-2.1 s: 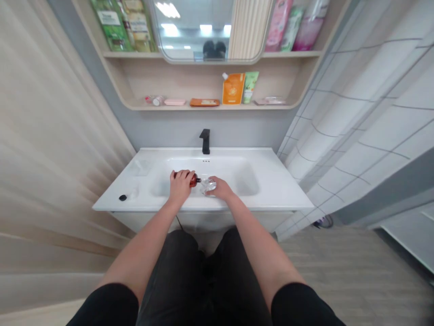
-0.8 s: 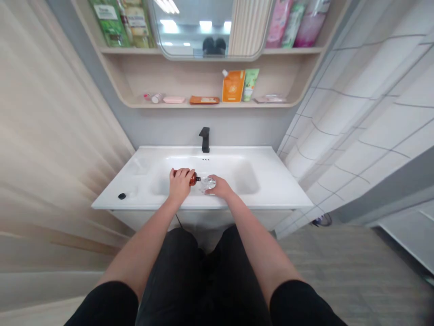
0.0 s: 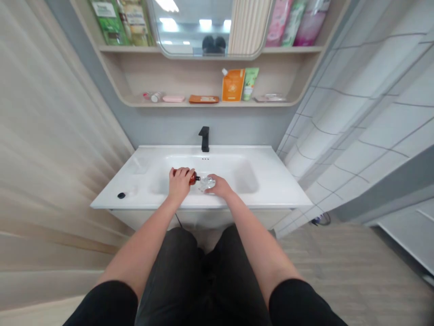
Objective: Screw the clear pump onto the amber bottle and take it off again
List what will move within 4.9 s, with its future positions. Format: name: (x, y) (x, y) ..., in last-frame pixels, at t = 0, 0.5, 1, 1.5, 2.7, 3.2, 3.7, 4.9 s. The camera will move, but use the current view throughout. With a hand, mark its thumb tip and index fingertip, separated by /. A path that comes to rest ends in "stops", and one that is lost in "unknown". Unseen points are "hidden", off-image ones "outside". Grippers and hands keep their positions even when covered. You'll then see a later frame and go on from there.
amber bottle: (186, 175) (185, 175) (186, 174) (186, 175) (165, 170) (110, 175) (115, 176) (114, 177)
clear pump head: (132, 189) (132, 189) (132, 189) (132, 189) (132, 189) (132, 189) (132, 189) (198, 170)
left hand: (189, 179)/(196, 171) (189, 179)/(196, 170) (189, 179)/(196, 171) (190, 179)/(196, 170) (170, 166)/(158, 163) (120, 172)/(103, 170) (114, 176)/(94, 170) (199, 166)/(195, 166)

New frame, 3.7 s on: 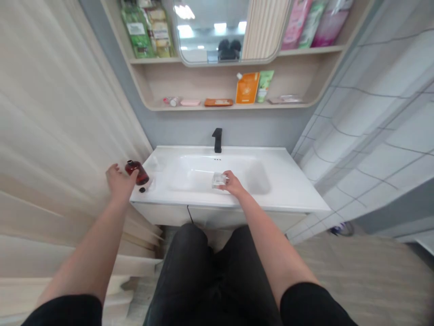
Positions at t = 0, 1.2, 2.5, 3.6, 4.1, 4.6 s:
small clear bottle: (220, 181) (218, 180) (217, 183) (219, 183) (233, 176) (284, 166)
clear pump head: (152, 185) (211, 169) (218, 178) (218, 178) (232, 170) (288, 161)
left hand: (137, 172)/(122, 166) (212, 165)/(208, 166) (216, 183)/(220, 178) (216, 181)/(216, 180) (203, 188)/(201, 189) (201, 188)/(201, 186)
right hand: (218, 187)/(223, 176) (216, 189)/(220, 177) (215, 191)/(218, 178) (215, 192)/(218, 179) (231, 181)/(239, 171) (278, 167)/(292, 164)

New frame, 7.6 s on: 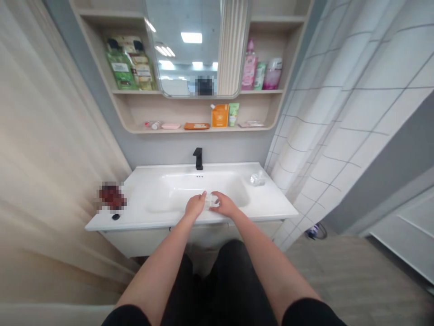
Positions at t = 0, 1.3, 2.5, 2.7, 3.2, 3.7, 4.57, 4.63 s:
clear pump head: (205, 197) (205, 198) (199, 195) (196, 195) (148, 192) (147, 185) (144, 187) (144, 187)
left hand: (205, 192)/(204, 203) (205, 198)/(205, 200) (199, 191)/(198, 197) (197, 191)/(197, 194) (150, 194)/(144, 194) (147, 189)/(144, 185) unknown

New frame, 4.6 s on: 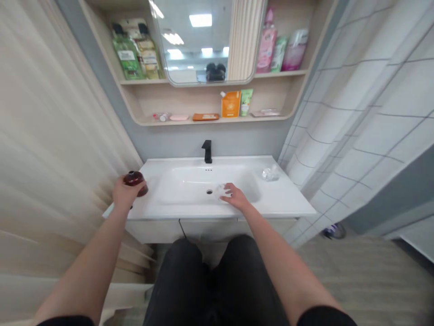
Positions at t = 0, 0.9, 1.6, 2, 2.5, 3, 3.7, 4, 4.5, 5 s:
amber bottle: hidden (203, 190) (203, 191) (202, 190) (200, 188) (199, 187) (198, 186) (198, 185) (199, 185) (200, 182)

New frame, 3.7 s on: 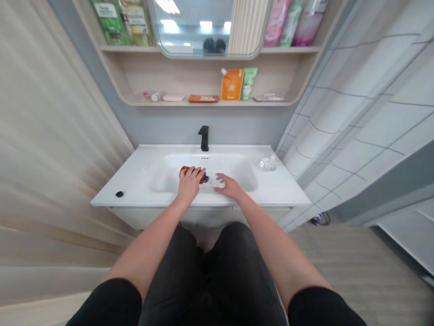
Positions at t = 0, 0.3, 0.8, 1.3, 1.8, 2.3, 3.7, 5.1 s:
amber bottle: (193, 175) (193, 174) (195, 174) (196, 170) (196, 169) (197, 168) (199, 165) (200, 163)
left hand: (198, 180)/(207, 169) (199, 179)/(207, 169) (199, 178)/(207, 168) (201, 175)/(208, 166) (202, 174)/(210, 166) (203, 173)/(211, 165) (205, 171)/(214, 164) (205, 169)/(215, 163)

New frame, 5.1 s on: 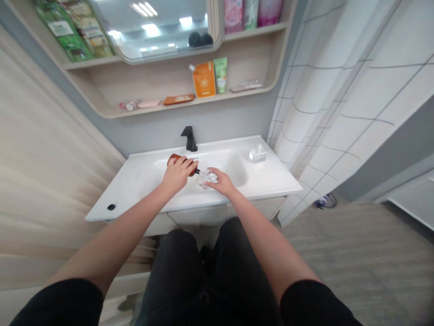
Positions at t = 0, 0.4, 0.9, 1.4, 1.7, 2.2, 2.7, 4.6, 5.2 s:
amber bottle: (182, 165) (183, 163) (184, 161) (185, 160) (185, 159) (187, 155) (190, 151) (121, 179) (107, 188)
left hand: (189, 170)/(199, 163) (189, 169)/(199, 162) (190, 168)/(202, 160) (191, 167)/(203, 160) (192, 167)/(204, 161) (194, 166)/(206, 161) (197, 164)/(209, 160) (127, 177)/(111, 171) (113, 186)/(96, 176)
right hand: (204, 184)/(206, 169) (204, 183)/(207, 169) (205, 182)/(208, 168) (205, 182)/(208, 168) (205, 181)/(209, 167) (206, 180)/(209, 167) (206, 179)/(211, 165) (212, 181)/(216, 169) (213, 182)/(213, 169)

